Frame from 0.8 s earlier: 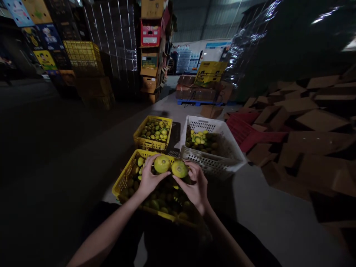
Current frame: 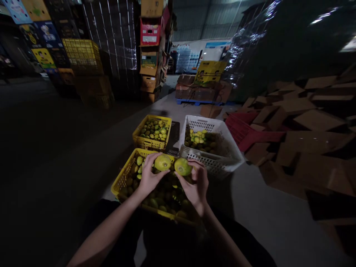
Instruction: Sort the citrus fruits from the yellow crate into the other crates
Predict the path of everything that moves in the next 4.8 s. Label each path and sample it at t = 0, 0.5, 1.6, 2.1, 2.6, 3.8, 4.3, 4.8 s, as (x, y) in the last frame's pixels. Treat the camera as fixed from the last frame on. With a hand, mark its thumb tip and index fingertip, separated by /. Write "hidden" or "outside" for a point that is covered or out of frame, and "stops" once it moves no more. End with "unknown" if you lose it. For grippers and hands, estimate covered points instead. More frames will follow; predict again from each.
yellow-green citrus fruit: (163, 162) (162, 162) (155, 166) hidden hidden (161, 161) stops
yellow-green citrus fruit: (182, 167) (178, 175) (175, 171) (164, 173) (165, 179) (185, 167) (185, 168) (181, 168)
left hand: (169, 169)/(162, 154) (168, 168)/(162, 154) (149, 159)/(161, 163) (158, 165)/(164, 165) (166, 167)/(167, 168) (155, 156)/(164, 159) (171, 173)/(165, 157) (159, 156)/(162, 161)
right hand: (178, 170)/(186, 165) (179, 179)/(177, 179) (180, 165)/(176, 166) (159, 178)/(166, 165) (159, 186)/(166, 167) (177, 174)/(186, 163) (179, 173)/(188, 161) (183, 169)/(184, 163)

